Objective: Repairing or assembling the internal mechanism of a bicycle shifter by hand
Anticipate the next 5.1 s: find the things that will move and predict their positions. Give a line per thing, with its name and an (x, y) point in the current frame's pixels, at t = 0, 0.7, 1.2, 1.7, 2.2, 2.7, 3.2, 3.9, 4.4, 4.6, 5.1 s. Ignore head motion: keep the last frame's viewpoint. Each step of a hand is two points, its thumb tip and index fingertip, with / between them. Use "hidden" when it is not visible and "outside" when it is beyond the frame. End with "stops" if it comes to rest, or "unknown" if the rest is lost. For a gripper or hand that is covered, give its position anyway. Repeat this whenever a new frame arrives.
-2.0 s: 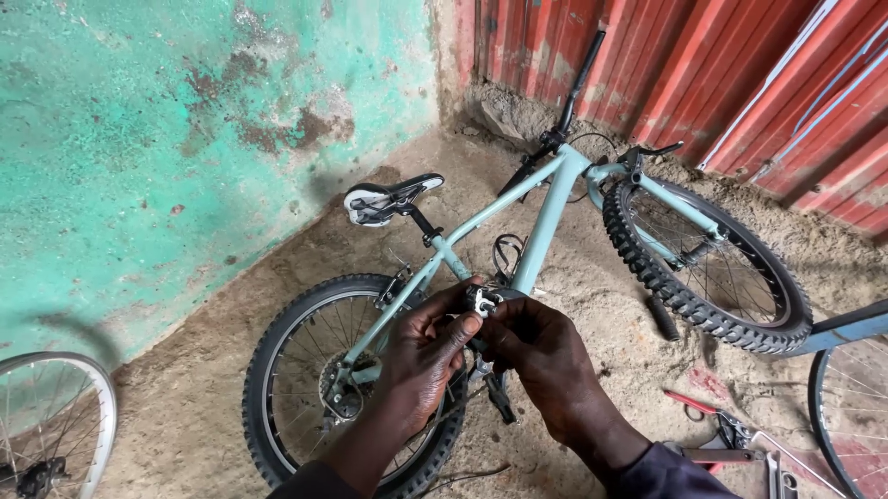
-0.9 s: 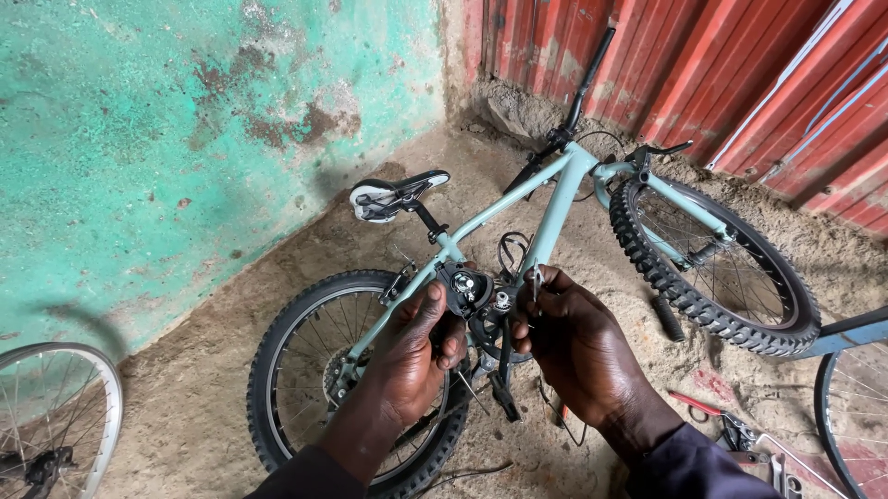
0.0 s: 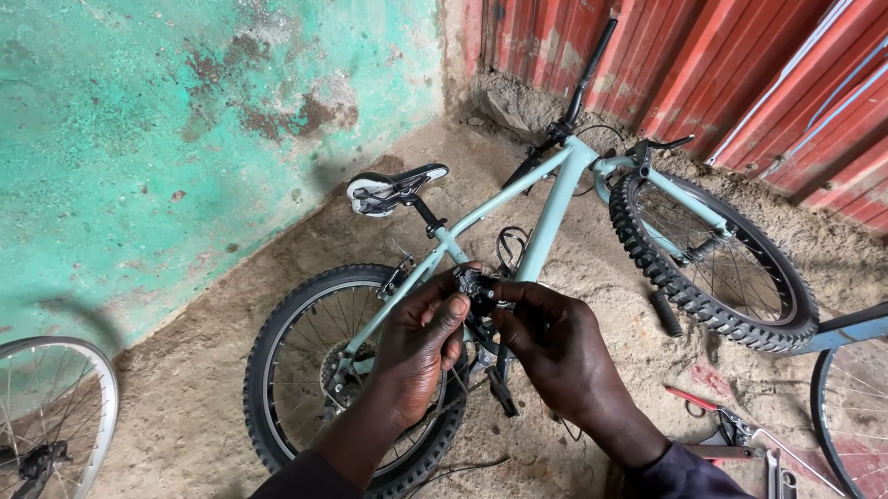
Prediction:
black bicycle shifter body: (473, 288) (476, 290) (476, 290) (486, 293) (482, 292) (481, 292) (475, 287) (472, 288) (487, 298) stops
left hand: (462, 303)/(469, 281) (464, 300)/(472, 275) (463, 300)/(472, 292) (479, 310)/(489, 300) (470, 304)/(474, 302) (473, 306)/(477, 285) (470, 305)/(475, 269) (465, 303)/(472, 268) (488, 322)/(488, 273) (493, 326)/(491, 276) (492, 330)/(492, 278)
right hand: (498, 330)/(490, 293) (499, 323)/(490, 302) (499, 326)/(493, 307) (501, 322)/(502, 315) (501, 319)/(498, 311) (504, 318)/(502, 305) (513, 311)/(490, 288) (492, 322)/(485, 300) (492, 326)/(496, 300) (498, 321)/(499, 301) (495, 323)/(502, 307)

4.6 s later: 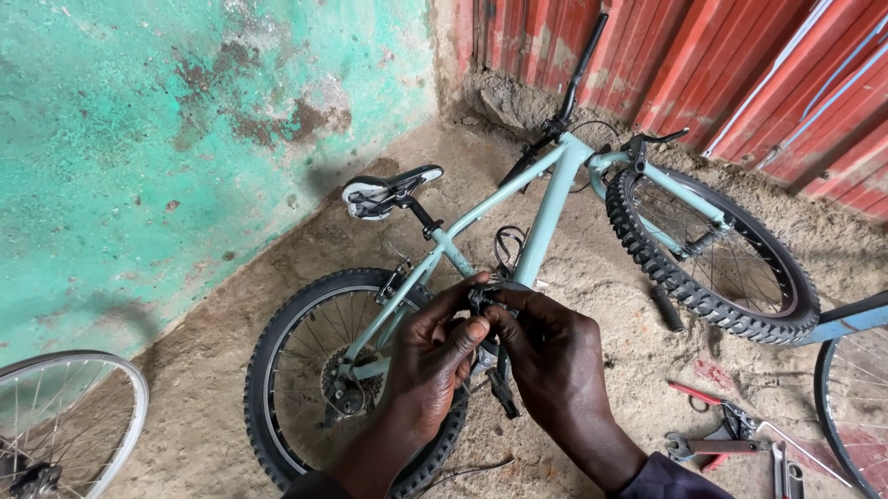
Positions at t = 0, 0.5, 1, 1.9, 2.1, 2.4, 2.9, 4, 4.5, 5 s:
left hand: (486, 327)/(483, 276) (484, 330)/(485, 278) (478, 323)/(478, 276) (444, 302)/(450, 329) (452, 301)/(456, 319) (460, 306)/(470, 309) (457, 309)/(464, 297) (447, 301)/(466, 280) (454, 310)/(479, 274) (446, 307)/(480, 276)
right hand: (491, 321)/(492, 301) (489, 323)/(496, 307) (491, 319)/(500, 312) (501, 322)/(496, 311) (501, 327)/(495, 312) (499, 329)/(496, 315) (502, 329)/(495, 317) (500, 328)/(515, 290) (486, 347)/(509, 282) (491, 350)/(511, 281)

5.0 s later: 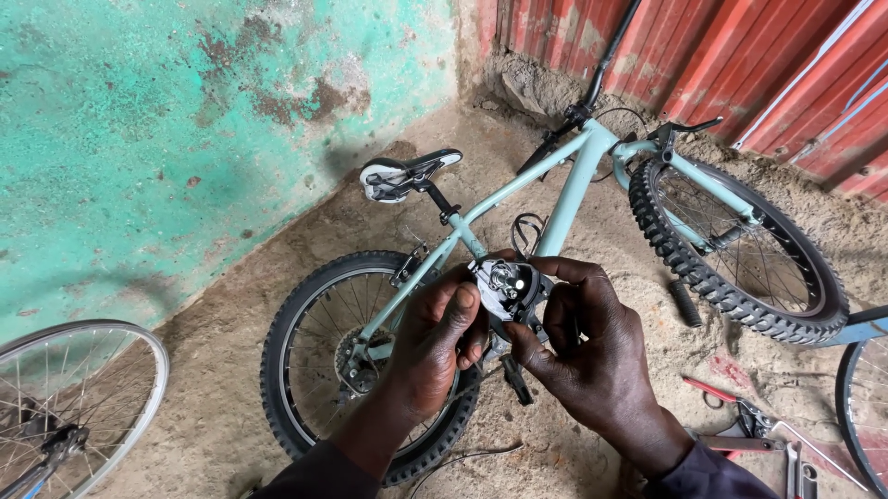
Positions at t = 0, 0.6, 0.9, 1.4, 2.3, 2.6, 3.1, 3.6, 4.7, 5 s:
left hand: (472, 290)/(505, 261) (465, 289)/(484, 308) (465, 287)/(474, 320) (462, 285)/(474, 318) (461, 285)/(499, 283) (464, 279)/(511, 268) (466, 277)/(511, 275) (470, 279)/(512, 273) (485, 299)/(512, 260) (503, 323)/(507, 258)
right hand: (514, 336)/(538, 267) (516, 339)/(530, 270) (513, 339)/(530, 272) (515, 335)/(530, 261) (520, 337)/(532, 269) (515, 336)/(550, 295) (512, 347)/(509, 314) (513, 340)/(518, 309) (521, 324)/(529, 298) (516, 327)/(525, 296)

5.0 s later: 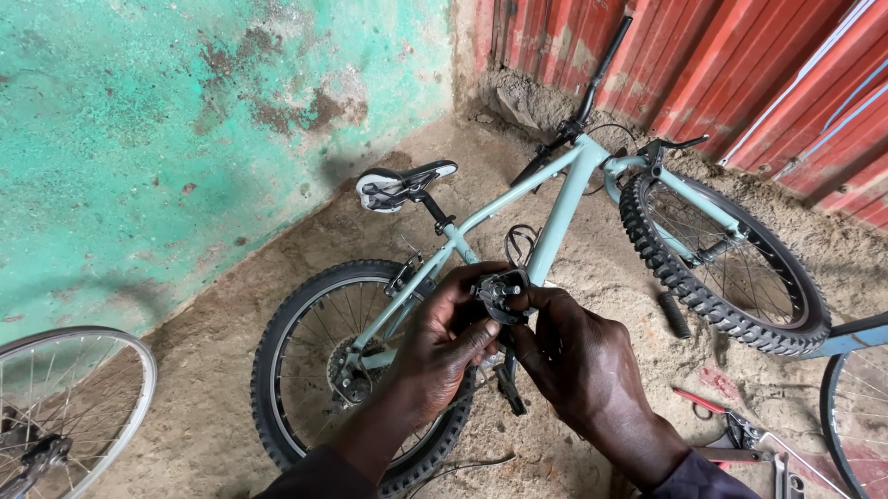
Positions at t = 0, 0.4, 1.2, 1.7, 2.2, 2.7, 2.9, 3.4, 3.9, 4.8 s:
black bicycle shifter body: (502, 297) (500, 306) (496, 310) (499, 313) (505, 311) (503, 312) (501, 316) (502, 314) (506, 315) (499, 311)
left hand: (500, 332)/(503, 268) (502, 323)/(508, 274) (503, 333)/(495, 277) (498, 335)/(499, 280) (494, 341)/(510, 280) (502, 331)/(515, 290) (502, 338)/(519, 295) (503, 338)/(519, 285) (494, 354)/(508, 302) (486, 325)/(507, 292)
right hand: (512, 336)/(521, 305) (516, 338)/(523, 313) (516, 340)/(509, 311) (521, 350)/(521, 323) (504, 352)/(520, 323) (506, 359)/(520, 335) (506, 362)/(523, 321) (507, 365)/(522, 324) (514, 361)/(527, 328) (505, 362)/(531, 315)

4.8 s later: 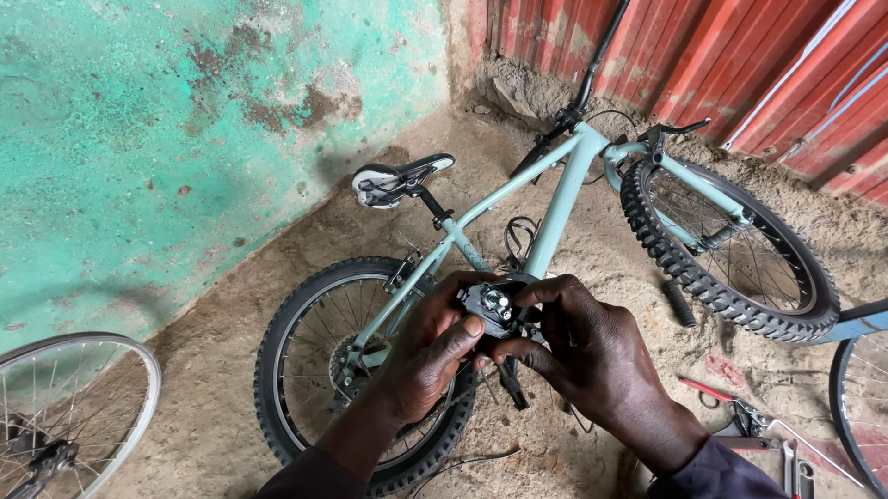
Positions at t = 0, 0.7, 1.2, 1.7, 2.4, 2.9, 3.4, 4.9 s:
black bicycle shifter body: (494, 306) (487, 303) (491, 304) (488, 304) (491, 299) (493, 296) (496, 296) (465, 284)
left hand: (479, 322)/(502, 287) (476, 317)/(505, 284) (482, 317)/(505, 284) (483, 317)/(505, 284) (483, 316)/(503, 282) (488, 316)/(501, 277) (493, 322)/(498, 274) (435, 287)/(470, 268)
right hand: (502, 358)/(528, 310) (498, 356)/(510, 300) (497, 350)/(514, 310) (496, 354)/(511, 310) (501, 348)/(520, 314) (502, 344)/(519, 307) (506, 341)/(522, 298) (538, 291)/(541, 254)

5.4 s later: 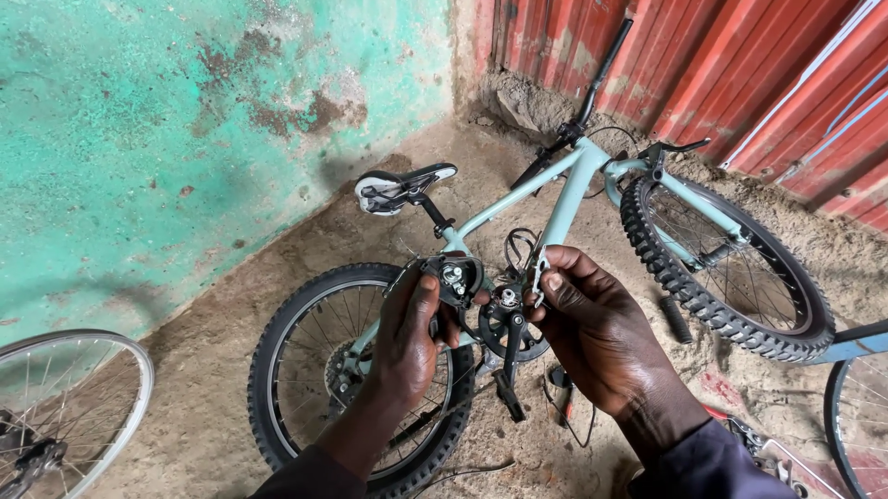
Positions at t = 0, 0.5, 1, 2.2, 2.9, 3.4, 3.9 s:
black bicycle shifter body: (455, 277) (464, 282) (466, 284) (478, 293) stops
small silver ratchet plate: (540, 270) (529, 271) (489, 280) (488, 289) (490, 287) (479, 283) (479, 288)
left hand: (423, 280)/(456, 280) (438, 281)/(465, 286) (450, 285)/(472, 266) (467, 297)/(491, 271) (458, 290)/(483, 274) stops
right hand: (551, 285)/(541, 260) (537, 284)/(534, 262) (510, 302)/(509, 280) (505, 310)/(505, 289) (511, 302)/(517, 285) (498, 317)/(493, 298) (495, 317)/(500, 294)

